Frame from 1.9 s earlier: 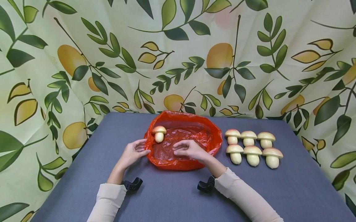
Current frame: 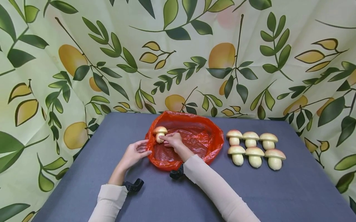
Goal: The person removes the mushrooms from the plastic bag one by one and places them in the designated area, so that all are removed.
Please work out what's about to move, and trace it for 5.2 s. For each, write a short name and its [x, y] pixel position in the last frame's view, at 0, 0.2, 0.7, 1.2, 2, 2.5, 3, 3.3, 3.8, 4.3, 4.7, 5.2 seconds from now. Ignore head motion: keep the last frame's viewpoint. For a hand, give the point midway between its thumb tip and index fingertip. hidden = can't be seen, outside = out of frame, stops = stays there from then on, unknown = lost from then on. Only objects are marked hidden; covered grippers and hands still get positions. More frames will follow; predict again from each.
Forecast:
cream mushroom with reddish cap: [160, 133] [160, 133] [160, 133] [162, 133] [163, 132] [168, 135] [171, 136] [173, 135] [176, 135] [181, 137] [185, 139] [193, 142]
right hand: [163, 138] [162, 137] [162, 138] [163, 137] [166, 137] [171, 140] [175, 140] [177, 140] [180, 139] [185, 142] [191, 144] [199, 147]

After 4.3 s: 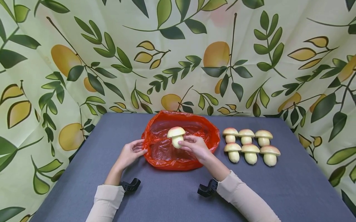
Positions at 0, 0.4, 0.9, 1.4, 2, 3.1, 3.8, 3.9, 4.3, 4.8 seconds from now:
cream mushroom with reddish cap: [177, 136] [181, 138] [189, 141] [199, 144] [205, 155] [224, 167] [235, 171] stops
right hand: [182, 141] [187, 143] [195, 145] [204, 149] [211, 161] [230, 173] [241, 179] stops

